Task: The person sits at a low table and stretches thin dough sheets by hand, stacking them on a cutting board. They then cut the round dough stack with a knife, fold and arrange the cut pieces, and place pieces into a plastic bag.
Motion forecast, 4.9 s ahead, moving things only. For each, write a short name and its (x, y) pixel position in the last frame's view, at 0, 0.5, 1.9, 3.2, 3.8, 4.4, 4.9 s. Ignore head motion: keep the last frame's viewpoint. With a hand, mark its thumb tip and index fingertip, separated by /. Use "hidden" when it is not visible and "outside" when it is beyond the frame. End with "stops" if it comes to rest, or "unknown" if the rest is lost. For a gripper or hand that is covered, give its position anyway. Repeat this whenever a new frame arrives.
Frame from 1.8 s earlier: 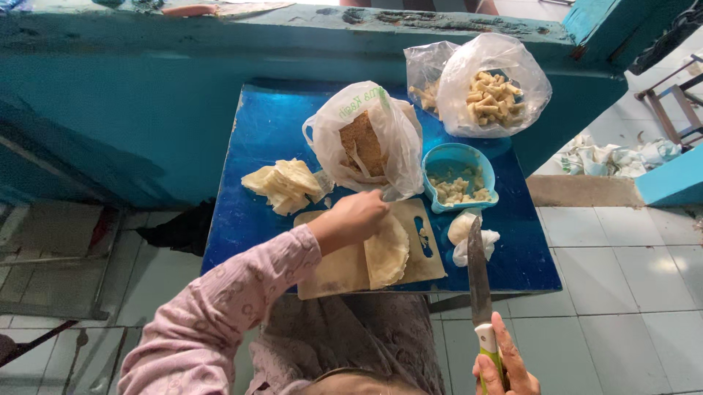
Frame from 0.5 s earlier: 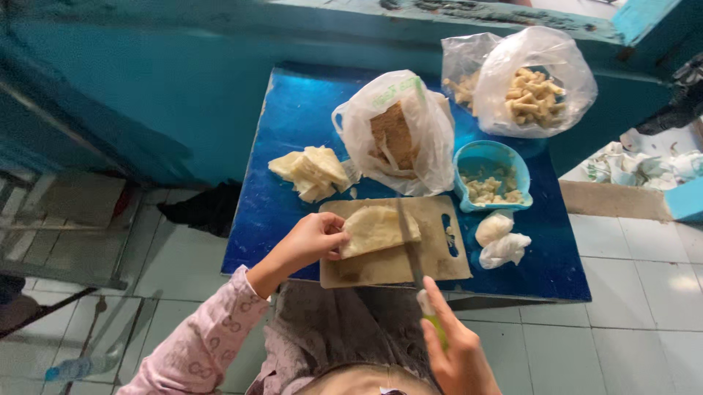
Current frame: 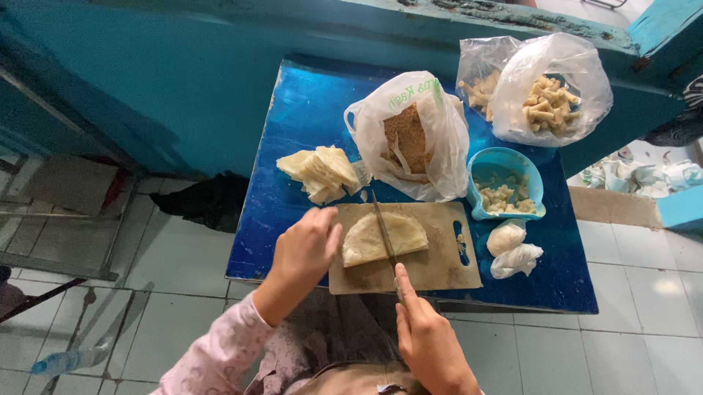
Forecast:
knife with green handle: (391, 255) (388, 247) (564, 242) (561, 231) stops
folded stack of dough sheets: (384, 237) (402, 234) (392, 203) (403, 212) (351, 225) (321, 211) (318, 206)
quarter stack of dough sheets: hidden hidden (365, 212) (300, 204) (300, 204) hidden hidden
thin dough wedge: hidden hidden hidden hidden hidden (401, 202) (376, 230)
left hand: (339, 232)/(336, 216) (381, 253)/(370, 218) (369, 215)/(357, 197) (356, 227)/(352, 211) (337, 211)/(335, 191) (305, 196)/(301, 172) (350, 242)/(346, 234)
right hand: (398, 310)/(401, 261) (398, 304)/(400, 258) (550, 277)/(565, 244) (408, 213)/(408, 201) (376, 236)/(379, 215) (398, 212)/(401, 207) (389, 235)/(390, 233)

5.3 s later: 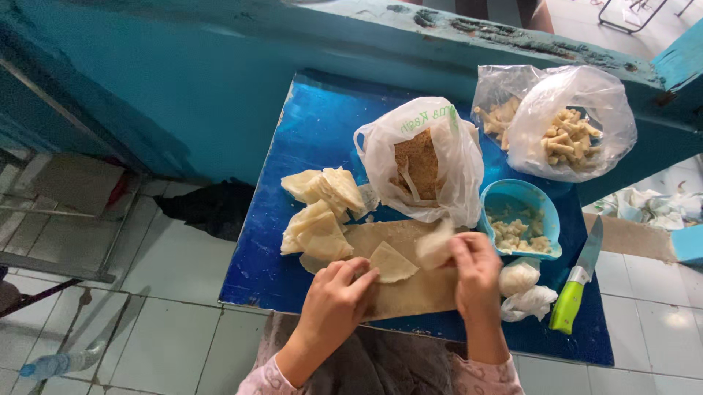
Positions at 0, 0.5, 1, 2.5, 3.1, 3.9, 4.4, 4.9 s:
thin dough wedge: (391, 263) (381, 264) (416, 256) (392, 245) (390, 243) (390, 243) hidden hidden
thin dough wedge: (435, 245) (452, 243) (452, 243) (444, 238) (418, 279) (402, 280) (385, 251) (371, 238)
left hand: (366, 294)/(374, 271) (358, 271)/(358, 266) (385, 252)/(398, 252) (375, 251)/(370, 229) (400, 282)/(412, 272) (385, 276)/(384, 269) (375, 261)/(368, 259) (303, 266)/(299, 263)
right hand: (454, 241)/(450, 241) (399, 279)/(397, 270) (419, 264)/(424, 235) (438, 265)/(437, 250) (439, 306)/(433, 289) (415, 268)/(413, 261) (400, 246)/(404, 245) (385, 229)/(384, 226)

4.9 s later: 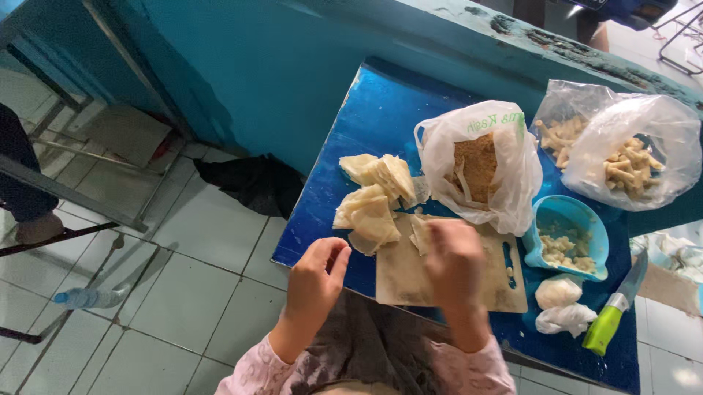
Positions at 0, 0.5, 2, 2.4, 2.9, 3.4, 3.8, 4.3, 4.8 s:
thin dough wedge: (422, 234) (424, 238) (436, 250) (444, 248) stops
thin dough wedge: hidden hidden hidden hidden (378, 243) (373, 228) (376, 222) (385, 267) (418, 280)
left hand: (348, 249)/(344, 245) (408, 263)/(406, 258) (416, 257)/(412, 251) (340, 241)/(337, 235) (368, 242)/(375, 234) (355, 242)/(353, 230) (346, 233)/(342, 221) (374, 257)/(382, 253) (412, 292)/(408, 280)
right hand: (432, 229)/(432, 225) (429, 228)/(434, 224) (446, 252)/(448, 249) (371, 243)/(372, 233) (396, 249)/(391, 236) (386, 241)/(388, 223) (396, 226)/(398, 210) (411, 259)/(395, 250) (423, 286)/(432, 265)

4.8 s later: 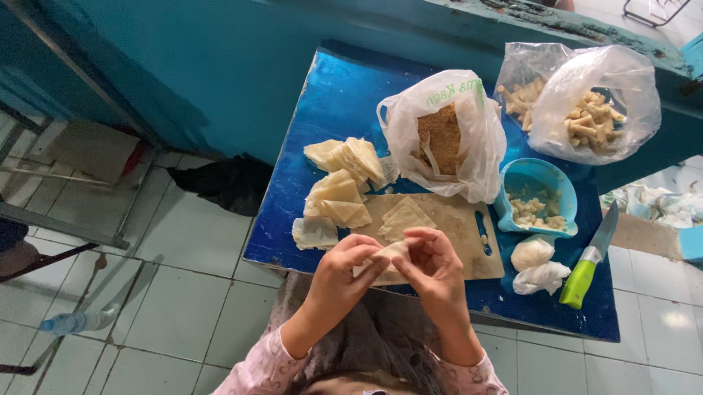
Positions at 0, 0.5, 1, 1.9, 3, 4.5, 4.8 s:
thin dough wedge: (391, 253) (406, 262) (405, 229) hidden (408, 223) (408, 223) hidden
thin dough wedge: hidden hidden hidden (374, 221) (358, 241) (404, 263) (405, 234)
left hand: (386, 266)/(382, 255) (393, 262)/(391, 259) (383, 235)/(378, 227) (361, 204)/(371, 212) (360, 254)/(365, 240) (396, 263)/(392, 243) (394, 244)/(391, 220)
right hand: (399, 259)/(406, 238) (422, 258)/(420, 252) (420, 236)/(425, 231) (383, 233)/(385, 207) (377, 241)/(374, 238) (420, 260)/(413, 250) (412, 235)/(412, 217)

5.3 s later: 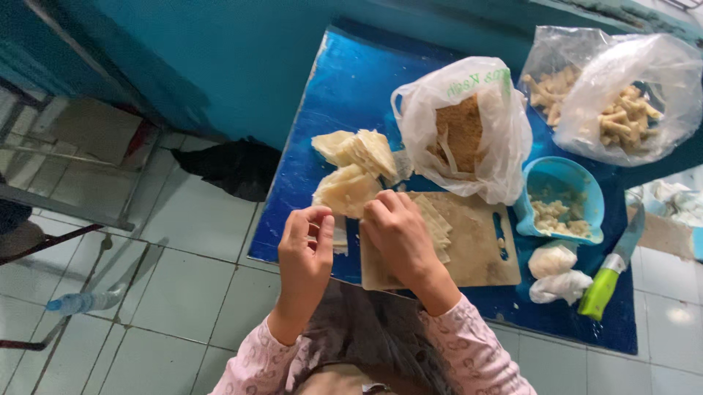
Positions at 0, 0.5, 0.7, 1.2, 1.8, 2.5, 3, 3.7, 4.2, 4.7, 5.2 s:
thin dough wedge: hidden (354, 210) (345, 211) (439, 212) (412, 289) (431, 259) (428, 261) (429, 268) stops
left hand: (331, 218)/(328, 211) (349, 209)/(363, 212) (352, 221)/(366, 217) (343, 200)/(328, 187) (401, 277)/(408, 264) (397, 257)/(396, 240) (404, 269)/(409, 248) (391, 248)/(384, 244) (393, 247)/(383, 247) (388, 230)/(390, 219) (409, 256)/(415, 233)
right hand: (366, 218)/(371, 211) (371, 223)/(373, 216) (364, 226)/(371, 211) (450, 215)/(450, 213) (425, 276)/(417, 266) (462, 263)/(464, 255) (439, 259)/(445, 261) (443, 258)/(448, 256) (439, 254)/(445, 257) (456, 235)/(453, 228) (527, 246)/(541, 229)

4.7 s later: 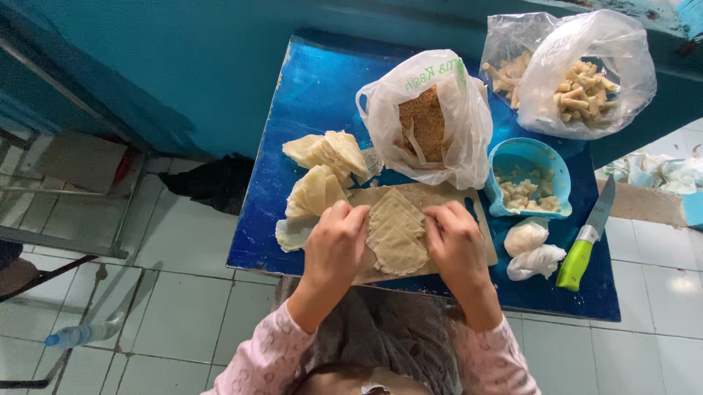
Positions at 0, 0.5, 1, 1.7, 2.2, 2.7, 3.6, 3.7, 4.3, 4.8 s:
left hand: (364, 223)/(365, 212) (386, 245)/(389, 222) (384, 246)/(383, 223) (382, 245)/(381, 223) (384, 245)/(383, 223) (380, 241)/(379, 225) (386, 243)/(380, 217) stops
right hand: (431, 220)/(428, 214) (503, 224)/(513, 206) (498, 214)/(506, 201) (499, 215)/(509, 206) (499, 210)/(514, 200) (422, 241)/(391, 222) (451, 232)/(413, 202) (447, 233)/(410, 200) (434, 221)/(392, 199) (436, 214)/(401, 180)

